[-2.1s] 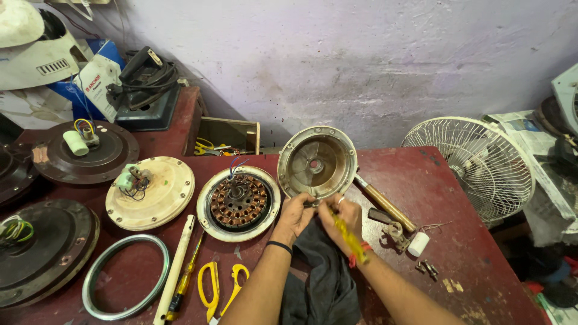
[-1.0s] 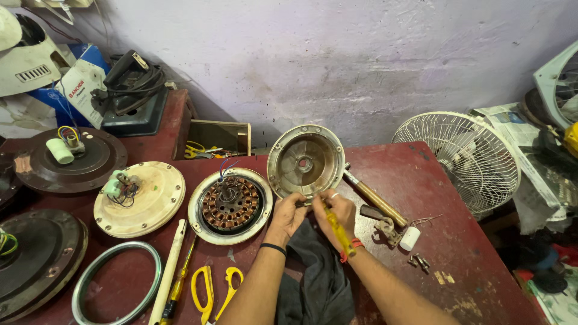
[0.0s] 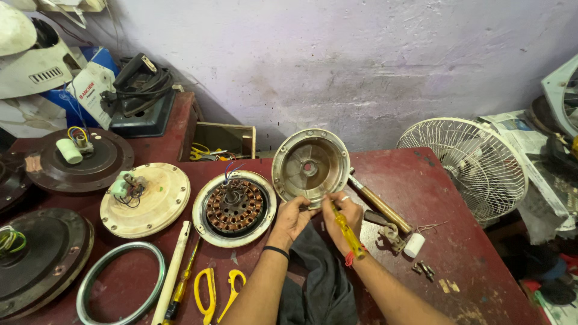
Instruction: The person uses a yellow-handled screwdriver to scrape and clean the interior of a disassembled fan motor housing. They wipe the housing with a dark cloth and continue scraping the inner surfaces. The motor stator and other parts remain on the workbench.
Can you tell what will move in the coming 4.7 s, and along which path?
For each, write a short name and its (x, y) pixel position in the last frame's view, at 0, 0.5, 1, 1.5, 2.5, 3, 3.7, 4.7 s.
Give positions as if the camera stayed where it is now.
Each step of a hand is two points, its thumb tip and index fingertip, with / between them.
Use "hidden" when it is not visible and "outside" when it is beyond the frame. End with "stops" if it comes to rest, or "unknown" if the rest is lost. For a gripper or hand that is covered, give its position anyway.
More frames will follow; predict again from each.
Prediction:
right hand: (326, 196)/(326, 198) (326, 196)/(329, 197) (319, 200)/(320, 201) (326, 195)/(327, 197) (321, 197)/(322, 199) (324, 199)/(325, 200) (323, 198)/(323, 199) (314, 201)/(316, 200)

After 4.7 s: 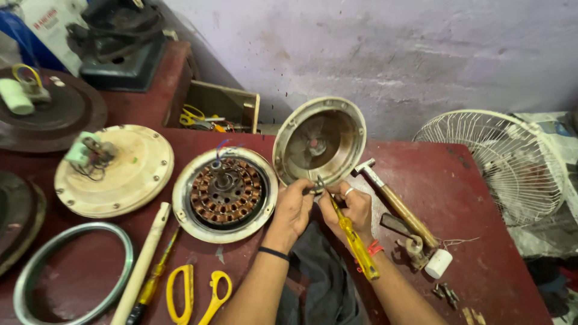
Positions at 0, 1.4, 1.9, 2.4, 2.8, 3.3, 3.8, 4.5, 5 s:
round metal fan motor housing cover: (319, 144) (323, 132) (323, 136) (319, 136) (315, 136) stops
large yellow-handled screwdriver: (351, 235) (364, 217) (365, 219) (364, 218) (354, 216) (351, 218) (354, 216) (351, 216) (349, 216)
left hand: (308, 183)/(308, 182) (313, 170)/(314, 167) (313, 174)/(313, 171) (310, 173)/(310, 171) (309, 174)/(308, 168) stops
right hand: (325, 193)/(328, 192) (326, 177)/(327, 178) (326, 180)/(325, 181) (324, 182)/(325, 182) (320, 182)/(321, 182) (320, 183)/(321, 183) (321, 181)/(321, 181) (320, 180)/(319, 182) (323, 179)/(324, 180)

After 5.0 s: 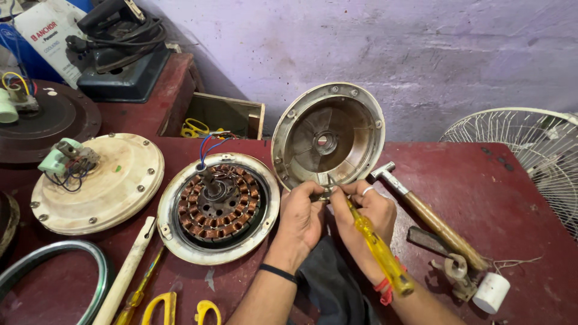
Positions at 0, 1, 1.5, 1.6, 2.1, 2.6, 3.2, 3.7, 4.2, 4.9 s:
large yellow-handled screwdriver: (372, 240) (373, 242) (376, 239) (388, 231) (388, 237) (381, 236) (386, 240) (376, 248) (383, 241) (371, 247)
left hand: (319, 187)/(316, 171) (318, 187)/(315, 172) (319, 183)/(317, 174) (319, 189)/(314, 169) (320, 184)/(316, 172) (318, 175)/(318, 169) (319, 181)/(322, 176) (321, 185)/(319, 181) stops
right hand: (337, 189)/(339, 191) (337, 186)/(341, 186) (339, 187)/(342, 190) (353, 179)/(353, 182) (342, 189)/(341, 189) (335, 189)/(336, 178) (333, 192)/(333, 183) (331, 195)/(331, 187) (340, 188)/(339, 184) (337, 186)/(343, 183)

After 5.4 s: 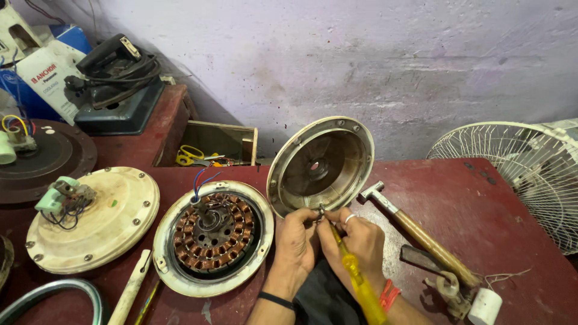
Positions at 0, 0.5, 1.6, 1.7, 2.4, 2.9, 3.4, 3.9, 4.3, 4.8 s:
large yellow-handled screwdriver: (356, 275) (356, 271) (357, 271) (358, 268) (367, 259) (366, 261) (364, 263) (360, 268) (352, 274) (359, 269)
left hand: (315, 209)/(312, 203) (314, 210)/(311, 195) (314, 210)/(310, 195) (313, 210)/(308, 193) (313, 212)/(306, 195) (314, 212)/(306, 196) (313, 213)/(307, 194) (312, 211)/(306, 193) (313, 207)/(308, 192) (313, 207)/(314, 196)

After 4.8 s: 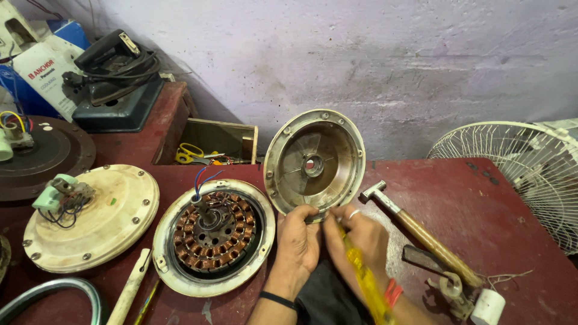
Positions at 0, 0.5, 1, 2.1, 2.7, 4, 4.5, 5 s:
large yellow-handled screwdriver: (360, 270) (363, 266) (370, 262) (368, 267) (371, 267) (376, 263) stops

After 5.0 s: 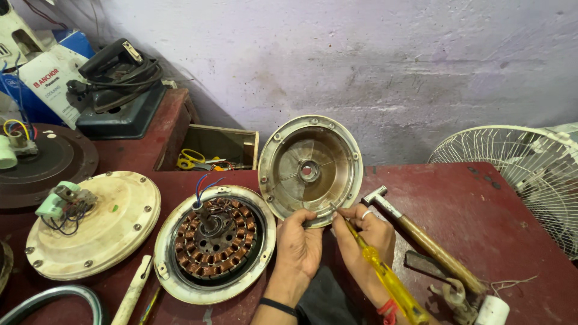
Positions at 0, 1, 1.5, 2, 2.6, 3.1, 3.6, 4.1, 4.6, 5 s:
round metal fan motor housing cover: (310, 171) (311, 171) (316, 171) (319, 172) (324, 173) (324, 171) (326, 173) (323, 172) (319, 171) (315, 172)
large yellow-handled screwdriver: (379, 266) (375, 271) (378, 264) (361, 273) (361, 270) (353, 276) (342, 280) (349, 278) (361, 274) (357, 277)
left hand: (310, 215)/(311, 205) (311, 216)/(310, 209) (312, 218)/(310, 208) (314, 222)/(313, 214) (317, 226)/(312, 218) (311, 223)/(303, 225) (310, 225)/(304, 228) (310, 219)/(309, 217) (309, 222)/(309, 215) (310, 221)/(310, 212)
right hand: (337, 216)/(338, 213) (331, 220)/(331, 214) (331, 216)/(331, 213) (326, 222)/(329, 218) (328, 220)/(333, 217) (323, 221)/(328, 217) (321, 224)/(327, 219) (320, 227)/(324, 218) (324, 223)/(326, 215) (324, 221)/(328, 214)

